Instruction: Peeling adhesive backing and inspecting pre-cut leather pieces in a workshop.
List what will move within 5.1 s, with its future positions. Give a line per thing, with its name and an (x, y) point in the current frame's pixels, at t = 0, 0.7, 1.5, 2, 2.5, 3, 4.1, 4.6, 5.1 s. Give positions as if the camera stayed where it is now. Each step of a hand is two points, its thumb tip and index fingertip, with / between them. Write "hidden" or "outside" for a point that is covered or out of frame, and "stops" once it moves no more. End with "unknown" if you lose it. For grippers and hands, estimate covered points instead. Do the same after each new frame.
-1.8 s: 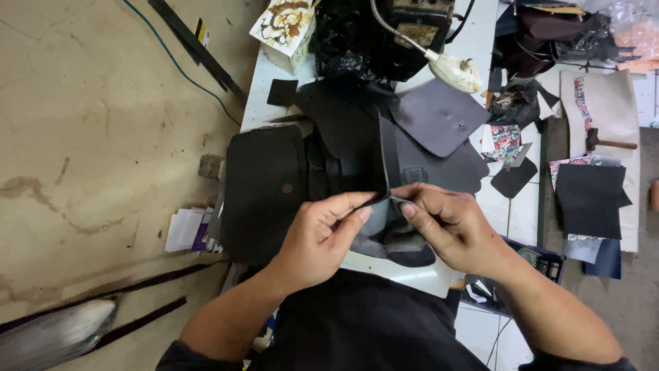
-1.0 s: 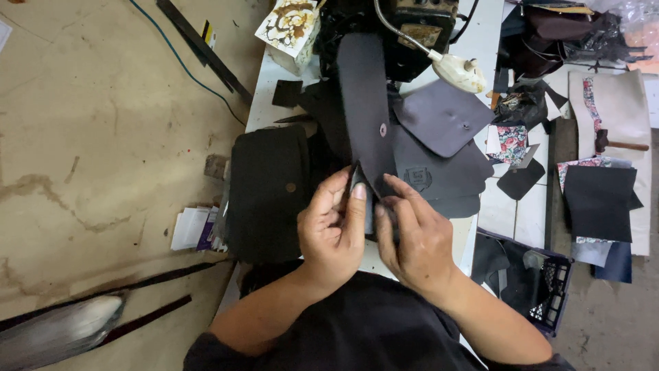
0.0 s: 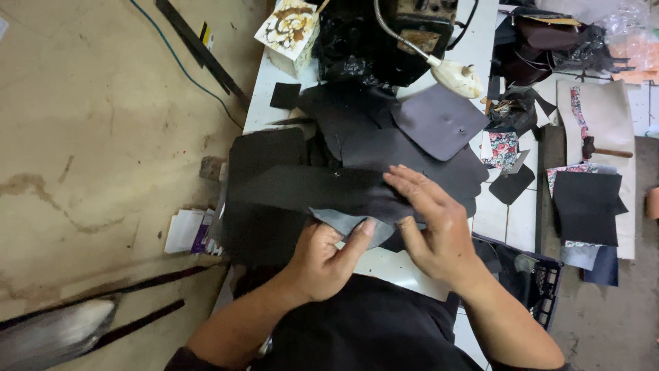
black leather flap with metal snap and grey lining: (335, 196) (339, 192) (347, 164) (335, 162) (336, 173) (326, 197) (317, 183) (316, 173) (372, 174)
left hand: (375, 221)/(361, 249) (399, 228)/(389, 232) (375, 207)/(373, 212) (369, 211)/(357, 223) (373, 204)/(372, 207) (370, 232)/(375, 235) (381, 216)/(371, 207) (391, 214)/(383, 221) (385, 214)/(379, 241)
right hand: (404, 207)/(384, 177) (408, 193)/(399, 211) (386, 198)/(374, 213) (382, 201)/(374, 204) (382, 199)/(377, 213) (394, 209)/(385, 212) (381, 231)/(386, 188) (371, 207)/(376, 183) (415, 185)/(405, 189)

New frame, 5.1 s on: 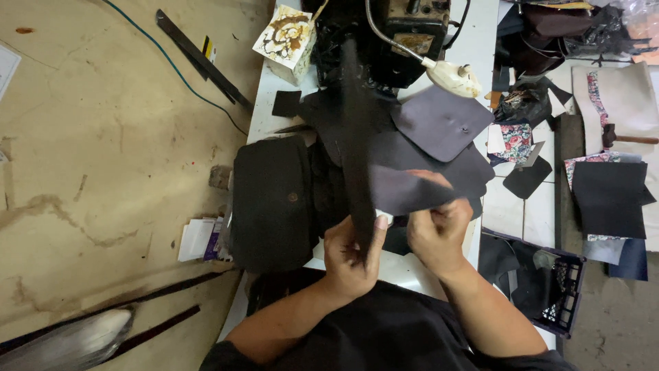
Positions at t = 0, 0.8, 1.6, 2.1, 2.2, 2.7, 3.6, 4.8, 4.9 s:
black leather flap with metal snap and grey lining: (371, 180) (335, 181) (330, 189) (356, 215) (361, 219) (378, 222) (377, 210) (364, 209) (364, 210)
left hand: (384, 220)/(379, 247) (406, 270)/(391, 218) (375, 204)/(379, 198) (377, 199)/(373, 200) (376, 196)/(378, 193) (380, 202)/(384, 192) (380, 169)/(365, 175) (336, 188)/(344, 175) (344, 178)/(345, 167)
right hand: (415, 189)/(405, 193) (407, 194)/(403, 173) (376, 217)/(383, 173) (383, 221)/(382, 223) (388, 222)/(385, 224) (394, 218)/(388, 216) (395, 216)/(385, 207) (379, 218)/(370, 208) (380, 220)/(373, 213)

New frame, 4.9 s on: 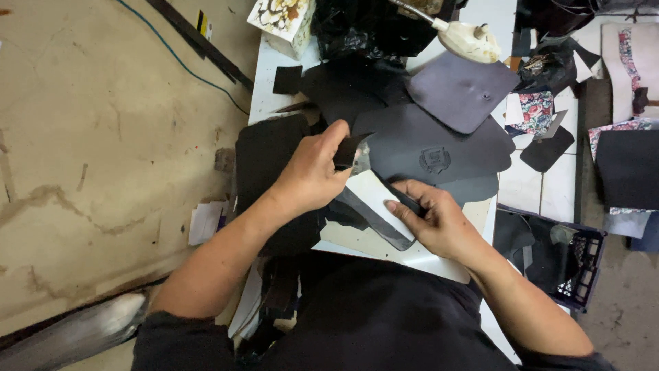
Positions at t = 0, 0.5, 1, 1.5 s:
black leather flap with metal snap and grey lining: (371, 194) (358, 210) (355, 208) (362, 213)
left hand: (348, 161)/(349, 149) (368, 217)/(388, 218) (344, 234)/(296, 168) (337, 236)/(329, 186)
right hand: (387, 204)/(380, 196) (378, 210)/(364, 182) (373, 185)/(361, 176) (380, 201)/(363, 176)

